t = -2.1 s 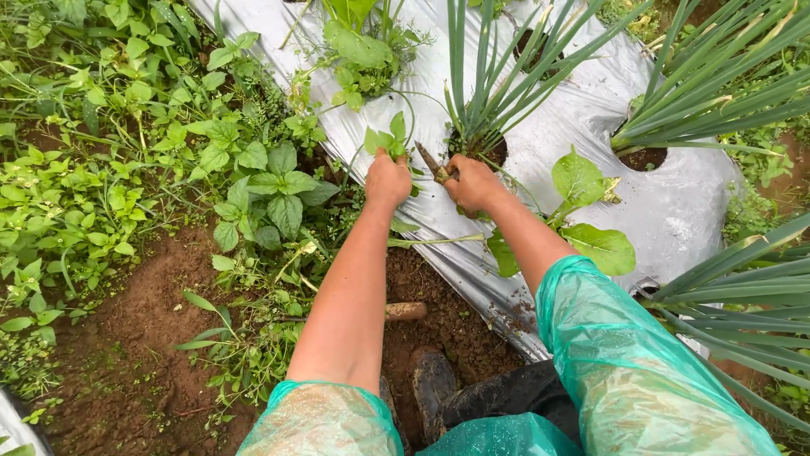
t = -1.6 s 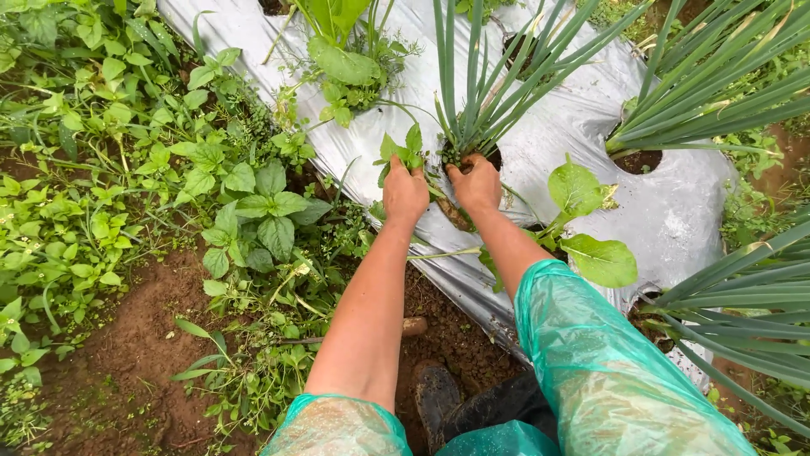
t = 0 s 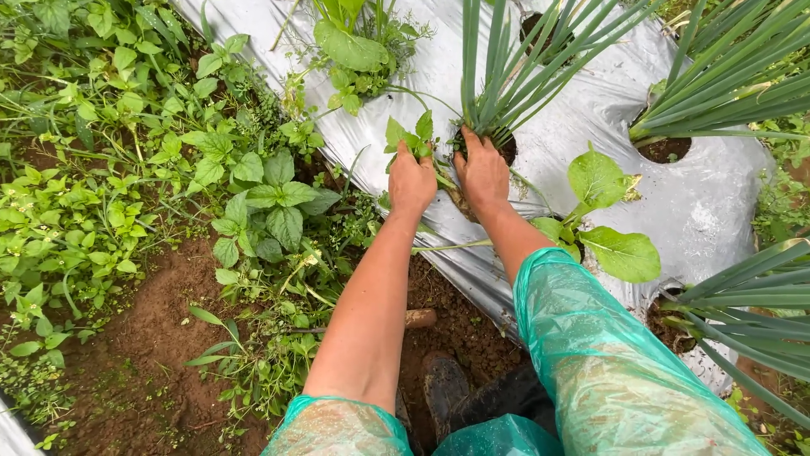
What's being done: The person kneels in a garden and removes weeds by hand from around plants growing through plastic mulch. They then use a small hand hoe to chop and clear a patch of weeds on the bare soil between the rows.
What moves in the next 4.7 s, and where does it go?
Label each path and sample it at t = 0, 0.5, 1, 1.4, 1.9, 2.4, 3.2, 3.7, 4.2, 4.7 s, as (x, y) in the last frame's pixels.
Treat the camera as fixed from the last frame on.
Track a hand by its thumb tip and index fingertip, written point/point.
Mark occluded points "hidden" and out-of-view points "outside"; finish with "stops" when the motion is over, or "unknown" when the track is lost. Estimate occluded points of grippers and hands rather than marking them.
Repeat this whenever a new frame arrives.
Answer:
small bunch of leafy weeds: (411, 138) (412, 139) (414, 137) (420, 134) (416, 138) (415, 138) (401, 138) (403, 146) (431, 141) (450, 134)
left hand: (430, 147)/(405, 145) (432, 150)/(408, 146) (432, 147)/(414, 144) (438, 146)/(420, 142) (429, 149)/(413, 144) (432, 153)/(412, 145) (415, 149)/(397, 147) (426, 153)/(412, 161) (440, 158)/(432, 152) (462, 137)/(459, 133)
right hand: (460, 154)/(464, 131) (461, 154)/(464, 135) (467, 152)/(465, 149) (482, 157)/(483, 154) (467, 156)/(463, 142) (471, 152)/(468, 154) (460, 137)/(456, 137) (431, 167)/(423, 150) (492, 151)/(489, 144) (482, 150)/(484, 127)

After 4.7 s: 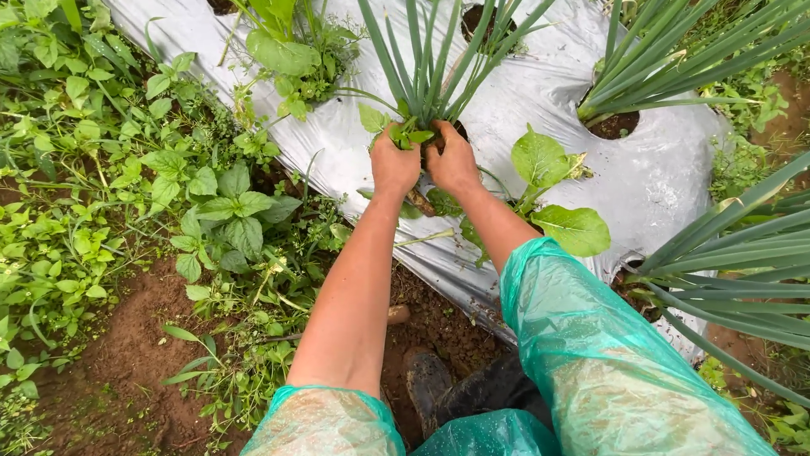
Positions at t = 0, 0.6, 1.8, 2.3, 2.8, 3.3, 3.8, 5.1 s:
small bunch of leafy weeds: (399, 132) (394, 131) (374, 131) (372, 130) (368, 130) (376, 125) (385, 122) (371, 118)
left hand: (410, 133)/(408, 130) (412, 139)/(415, 138) (390, 134)/(384, 134) (388, 134)/(385, 132) (386, 134)/(380, 131) (397, 132)/(400, 139) (406, 124)/(409, 123) (394, 125)/(385, 129)
right hand: (433, 144)/(434, 122) (466, 142)/(458, 141) (446, 116)/(440, 107) (451, 112)/(449, 103) (469, 109)/(461, 92) (446, 115)/(439, 102) (432, 112)/(428, 113) (455, 94)/(456, 94)

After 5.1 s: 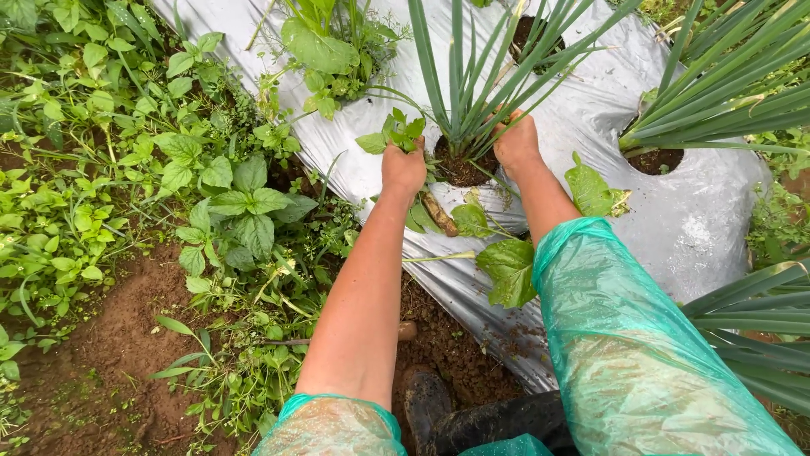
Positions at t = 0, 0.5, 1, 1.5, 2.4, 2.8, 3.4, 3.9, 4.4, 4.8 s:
hand hoe with wooden handle: (404, 331) (404, 331) (404, 331) (404, 331) (404, 331) (404, 331) (404, 331) (312, 367) (283, 368) (275, 339)
small bunch of leafy weeds: (396, 133) (398, 133) (401, 142) (395, 153) (373, 189) (323, 216) (219, 292) hidden hidden hidden
tiny weed sprig: (509, 117) (547, 106) (526, 123) (505, 156) (398, 191) hidden hidden hidden hidden hidden
left hand: (420, 143)/(409, 145) (422, 141)/(406, 141) (429, 151)/(410, 146) (422, 169)/(409, 173) (406, 176)/(389, 183) (341, 225)/(330, 221) (261, 316)/(250, 285) (225, 287)/(224, 276) (199, 258)/(206, 257) (169, 275)/(176, 273)
right hand: (486, 116)/(488, 116) (529, 94)/(533, 98) (516, 133)/(511, 114) (497, 176)/(500, 179) (408, 214)/(399, 184) (359, 263)/(332, 209) (356, 323)/(351, 315) (359, 366)/(343, 325) (323, 364)/(322, 346) (288, 347)/(299, 330)

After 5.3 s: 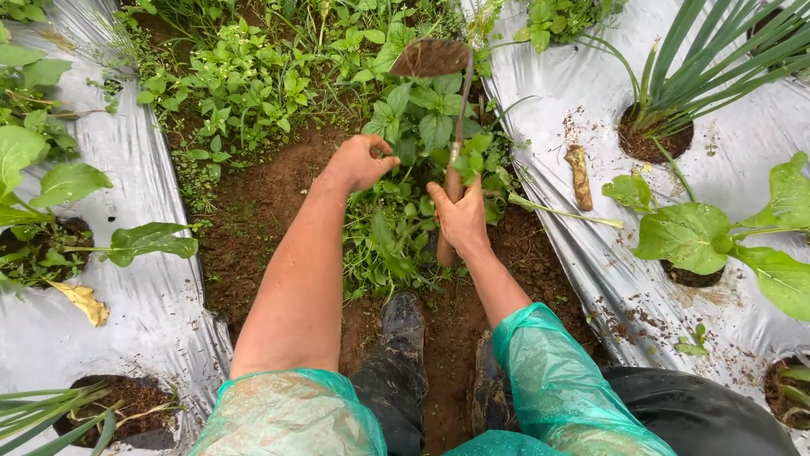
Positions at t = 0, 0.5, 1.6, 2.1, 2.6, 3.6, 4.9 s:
hand hoe with wooden handle: (456, 152) (483, 115) (441, 150) (425, 176) (448, 140) (424, 177) (413, 189)
broad-leaved dark green weed: (425, 115) (425, 115) (400, 187) (399, 191) (383, 177) hidden hidden
pile of loose green weeds: (392, 234) (392, 234) (407, 226) (408, 221) stops
left hand: (395, 160)/(388, 156) (394, 152)/(392, 149) (395, 209)/(394, 191) (396, 211)/(390, 195) (386, 199)/(384, 181) (370, 208)/(378, 191) (373, 205)/(379, 191)
right hand: (437, 187)/(461, 165) (466, 150)/(493, 130) (438, 196)/(455, 178) (425, 213)/(439, 204) (450, 169)/(463, 158) (427, 203)/(435, 195) (425, 214)/(427, 212)

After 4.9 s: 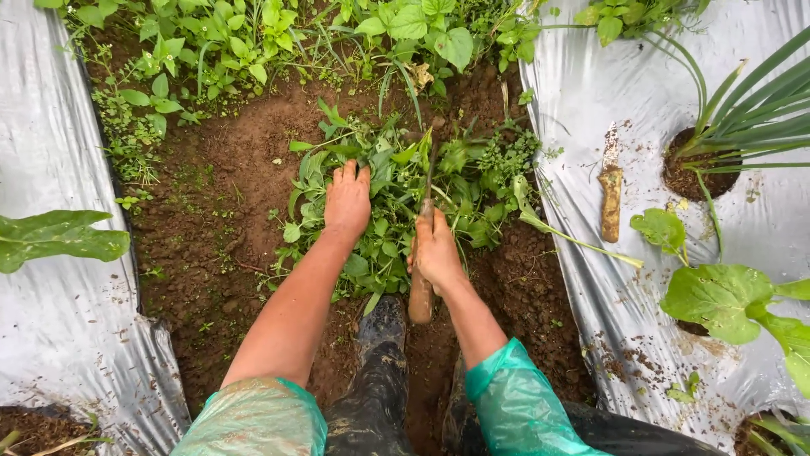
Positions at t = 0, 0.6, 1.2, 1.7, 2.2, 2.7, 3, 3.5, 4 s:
hand hoe with wooden handle: (427, 206) (421, 171) (419, 172) (421, 179) (448, 184) (426, 234) (416, 246) (451, 201) (427, 224)
left hand: (358, 192)/(366, 175) (355, 194)/(366, 179) (355, 195)/(366, 179) (352, 197)/(364, 181) (346, 206)/(360, 191) (352, 205)/(356, 176) (384, 203)/(388, 163) (415, 246)/(389, 191) (352, 267)/(379, 225)
right hand: (424, 220)/(424, 214) (416, 183)/(416, 179) (409, 185)/(422, 179) (417, 191)/(417, 186) (440, 197)/(452, 187) (418, 252)/(428, 239) (407, 266)/(415, 252) (451, 209)/(442, 212) (426, 231)/(416, 239)

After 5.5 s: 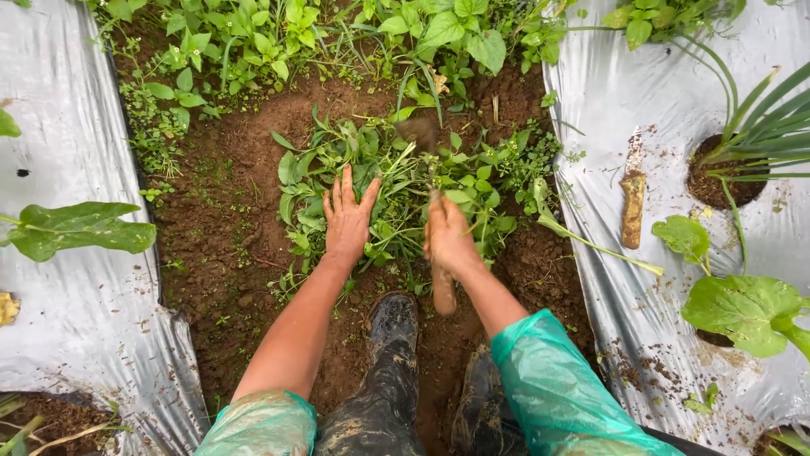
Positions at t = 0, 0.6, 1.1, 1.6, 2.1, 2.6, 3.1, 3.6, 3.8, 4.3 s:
hand hoe with wooden handle: (434, 196) (404, 196) (414, 223) (442, 236) (458, 219) (467, 227) (497, 217) (490, 216) (439, 252) (449, 257)
left hand: (354, 213)/(377, 180) (352, 218)/(377, 182) (350, 219)/(374, 182) (350, 223)/(374, 182) (354, 246)/(371, 187) (367, 237)/(372, 183) (361, 240)/(370, 184) (354, 239)/(369, 183) (355, 238)/(371, 182) (361, 233)/(374, 179)
right hand: (434, 205)/(429, 207) (408, 201)/(408, 201) (418, 235)/(415, 231) (436, 244)/(432, 245) (456, 226)/(448, 230) (462, 232)/(451, 241) (481, 228)/(464, 236) (481, 224)/(457, 234) (433, 257)/(427, 252) (445, 261)/(438, 259)

